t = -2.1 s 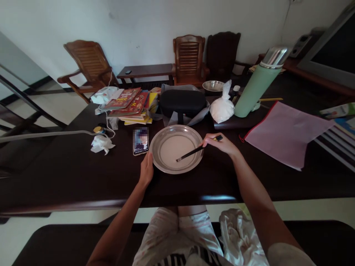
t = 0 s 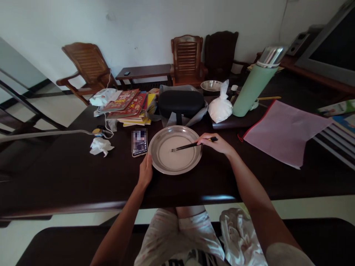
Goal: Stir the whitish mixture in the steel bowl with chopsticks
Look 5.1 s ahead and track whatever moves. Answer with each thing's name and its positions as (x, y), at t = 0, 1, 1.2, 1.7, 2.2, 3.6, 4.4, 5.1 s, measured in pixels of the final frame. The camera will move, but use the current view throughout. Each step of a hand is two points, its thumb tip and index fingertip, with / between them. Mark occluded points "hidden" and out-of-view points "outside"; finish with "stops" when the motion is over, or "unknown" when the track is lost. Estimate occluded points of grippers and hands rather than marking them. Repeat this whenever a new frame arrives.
pair of black chopsticks: (194, 145) (202, 143) (192, 145) (196, 143) (199, 141) (201, 145) (203, 144) (196, 142)
left hand: (150, 154)/(154, 150) (150, 154)/(154, 149) (150, 154)/(154, 149) (149, 154)/(152, 150) (149, 155)/(153, 154) (148, 150)/(147, 159) stops
right hand: (200, 140)/(198, 145) (206, 134)/(205, 143) (199, 141)/(197, 146) (201, 138)/(199, 143) (203, 136)/(202, 142) (205, 136)/(204, 144) (207, 133)/(206, 142) (202, 137)/(198, 141)

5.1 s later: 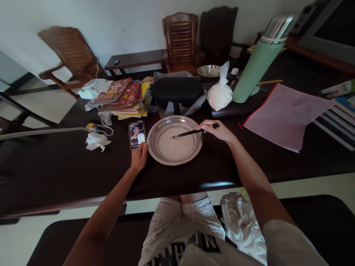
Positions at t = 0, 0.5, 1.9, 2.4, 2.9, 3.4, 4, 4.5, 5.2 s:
pair of black chopsticks: (196, 132) (199, 129) (195, 130) (195, 132) (194, 133) (193, 135) (198, 131) (199, 130) (204, 135)

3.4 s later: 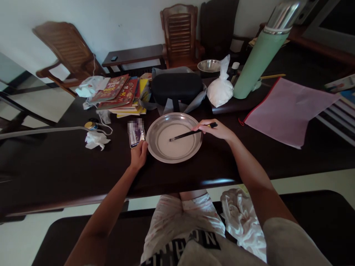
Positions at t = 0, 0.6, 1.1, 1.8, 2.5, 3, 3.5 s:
pair of black chopsticks: (193, 132) (197, 128) (199, 127) (204, 132) (196, 130) stops
right hand: (199, 127)/(195, 131) (202, 123)/(198, 128) (203, 122)/(199, 127) (207, 119)/(203, 128) (201, 125)/(198, 131) stops

